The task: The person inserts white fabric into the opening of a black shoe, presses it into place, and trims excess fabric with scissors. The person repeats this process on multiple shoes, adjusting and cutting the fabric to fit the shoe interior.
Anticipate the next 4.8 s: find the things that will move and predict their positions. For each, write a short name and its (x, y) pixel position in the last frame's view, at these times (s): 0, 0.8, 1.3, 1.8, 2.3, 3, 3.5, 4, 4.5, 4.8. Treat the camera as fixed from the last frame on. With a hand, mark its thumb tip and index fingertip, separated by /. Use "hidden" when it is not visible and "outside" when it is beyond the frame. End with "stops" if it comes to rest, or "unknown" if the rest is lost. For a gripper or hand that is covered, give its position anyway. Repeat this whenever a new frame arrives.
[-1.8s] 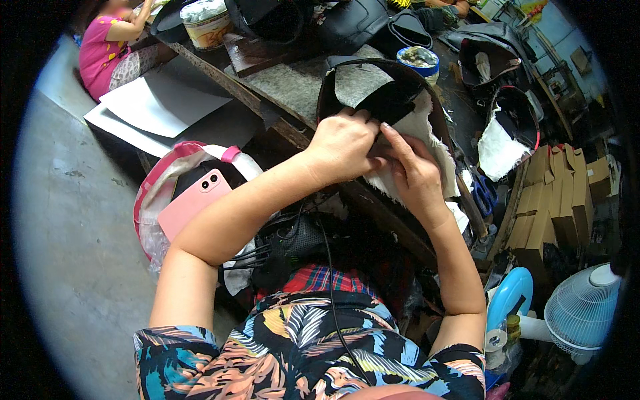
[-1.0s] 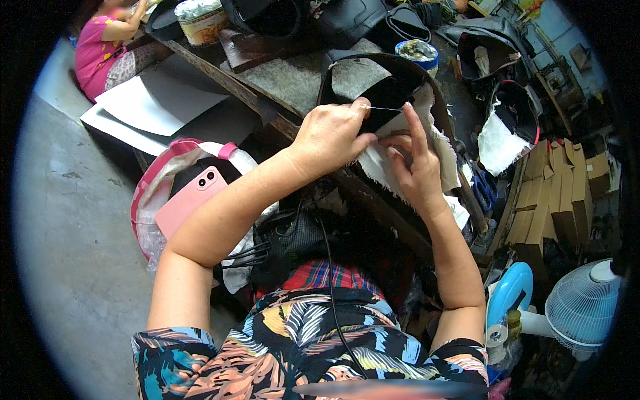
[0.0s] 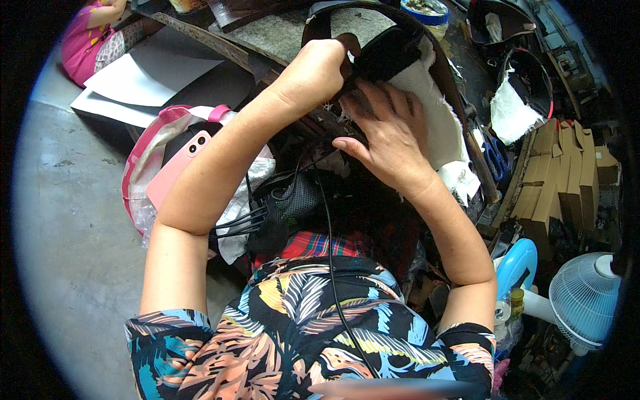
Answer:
black shoe upper with white fabric lining: (395, 75) (397, 71) (394, 72) (412, 80) (412, 80) (414, 83) (364, 87) stops
left hand: (342, 66)/(351, 53) (333, 69)/(351, 52) (345, 69)/(356, 52) (425, 21)/(426, 5) (440, 11)/outside (427, 15)/(426, 5) (388, 59)/(391, 43) (388, 57)/(391, 49) (390, 52)/(392, 47) (390, 53)/(391, 48)
right hand: (338, 139)/(349, 99) (338, 114)/(351, 84) (355, 109)/(363, 96) (479, 39)/(463, 22) (455, 33)/(437, 20) (441, 71)/(472, 35) (415, 84)/(449, 42) (376, 98)/(390, 77) (382, 93)/(388, 69) (393, 99)/(406, 81)

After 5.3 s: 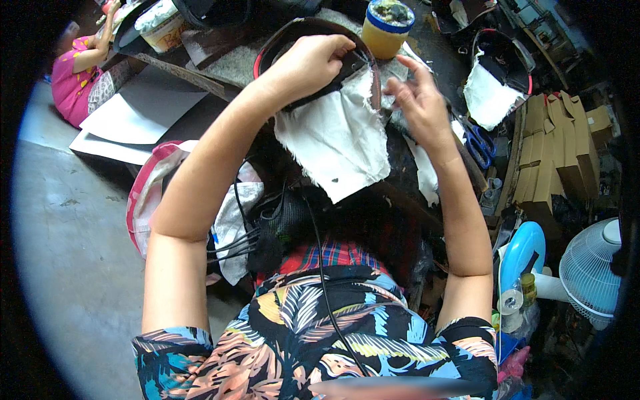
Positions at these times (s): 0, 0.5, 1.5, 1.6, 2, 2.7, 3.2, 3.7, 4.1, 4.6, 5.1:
black shoe upper with white fabric lining: (328, 100) (393, 64) (431, 45) stops
black shoe upper with white fabric lining: (495, 81) (495, 81) (509, 70) (516, 68) (505, 66) (353, 86) (368, 110) (375, 94) (375, 105) (362, 105) (360, 110)
left hand: (338, 62)/(352, 46) (282, 26)/(273, 3) (348, 71)/(337, 49) (348, 72)/(338, 49) (267, 26)/(296, 12) (293, 41)/outside (332, 82)/(332, 59) (330, 78)/(339, 66) (346, 135)/(351, 74) (344, 138)/(379, 103) (379, 91)/(379, 79)
right hand: (382, 86)/(396, 61) (464, 79)/(494, 34) (516, 72)/(541, 57) (524, 73)/(552, 66) (481, 106)/(550, 86) (338, 132)/(337, 95) (338, 166)/(349, 131) (332, 134)/(351, 108) (379, 186)/(383, 152) (398, 79)/(389, 43) (397, 84)/(397, 55)

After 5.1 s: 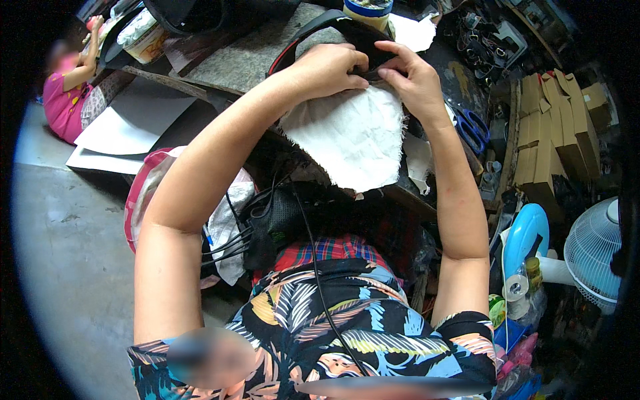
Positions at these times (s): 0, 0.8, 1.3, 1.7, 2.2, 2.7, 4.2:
black shoe upper with white fabric lining: (340, 100) (343, 95) (335, 95) (315, 101) (313, 102) (312, 102) (321, 117)
left hand: (362, 79)/(361, 67) (376, 63)/(373, 61) (354, 65)/(362, 58) (358, 68)/(354, 59) (343, 81)/(341, 66) (338, 85)/(335, 73) (301, 100)/(323, 76)
right hand: (379, 71)/(377, 41) (393, 73)/(408, 39) (392, 69)/(401, 33) (361, 80)/(375, 36) (354, 81)/(374, 36) (360, 85)/(379, 30) (386, 129)/(378, 88)

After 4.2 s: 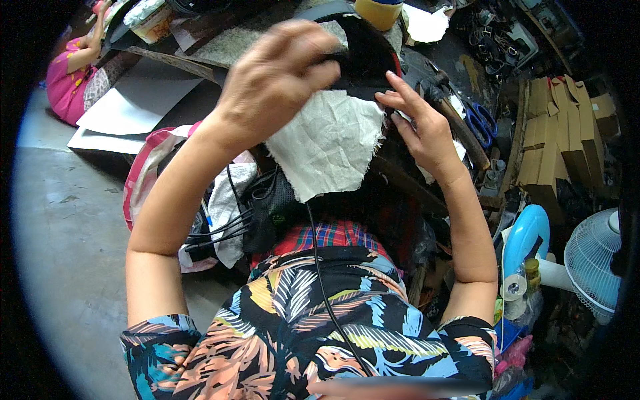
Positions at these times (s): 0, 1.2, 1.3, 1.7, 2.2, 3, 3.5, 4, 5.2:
black shoe upper with white fabric lining: (330, 100) (312, 75) (311, 72) (315, 71) (332, 79) (349, 64) (357, 54) stops
hammer with wooden handle: (465, 135) (431, 55) (394, 91) (400, 87) (438, 101) (455, 131) stops
left hand: (310, 81)/(335, 57) (249, 34)/outside (250, 29)/outside (257, 25)/outside (272, 54)/(266, 29) (286, 77)/(303, 55) (312, 82)/(307, 69) (314, 80)/(308, 71) (302, 66)/(300, 62)
right hand: (395, 116)/(389, 74) (419, 86)/(417, 55) (407, 94)/(403, 68) (419, 99)/(415, 78) (451, 107)/(447, 89) (346, 98)/(331, 80) (331, 129)/(332, 89) (340, 114)/(334, 103) (340, 117)/(337, 108)

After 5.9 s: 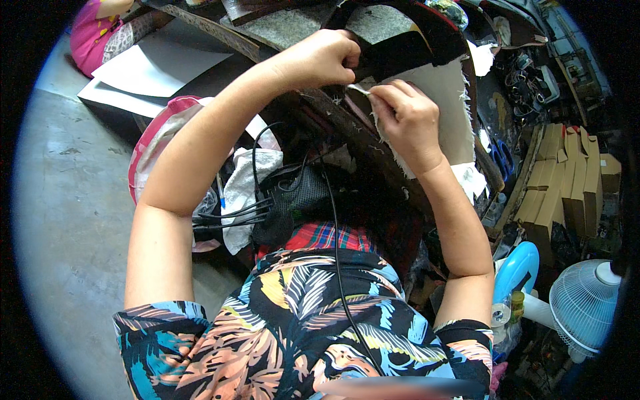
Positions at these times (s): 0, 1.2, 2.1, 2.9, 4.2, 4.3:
black shoe upper with white fabric lining: (410, 72) (412, 74) (402, 82) (407, 87) (418, 96) (418, 91)
hammer with wooden handle: (489, 168) (489, 168) (489, 168) (489, 168) (463, 109) (481, 109)
left hand: (348, 76)/(348, 66) (356, 73)/(350, 66) (354, 79)/(357, 68) (323, 72)/(354, 53) (356, 118)/(367, 109) (356, 118)/(366, 108)
right hand: (372, 96)/(375, 91) (356, 116)/(357, 106) (410, 85)/(415, 75) (485, 145)/(492, 128) (453, 137)/(468, 104) (462, 136)/(481, 103)

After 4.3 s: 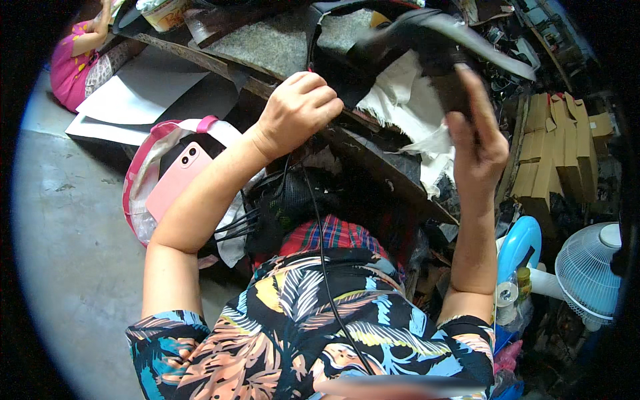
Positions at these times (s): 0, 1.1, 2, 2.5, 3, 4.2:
black shoe upper with white fabric lining: (380, 78) (397, 67) (385, 69) (385, 74) (362, 88) (495, 71)
hammer with wooden handle: (448, 85) (487, 177) stops
blue-handled scissors: hidden (478, 127) (408, 127) (444, 66) (419, 61) (553, 140)
left hand: (328, 114)/(336, 104) (417, 199)/(445, 187) (329, 109)/(348, 96) (381, 125)/(405, 117) (339, 154)/(350, 148) (434, 40)/outside
right hand: (433, 116)/(447, 79) (491, 139)/(494, 130) (413, 141)/(433, 126) (426, 76)/(456, 68) (403, 78)/(422, 67) (565, 124)/(542, 83)

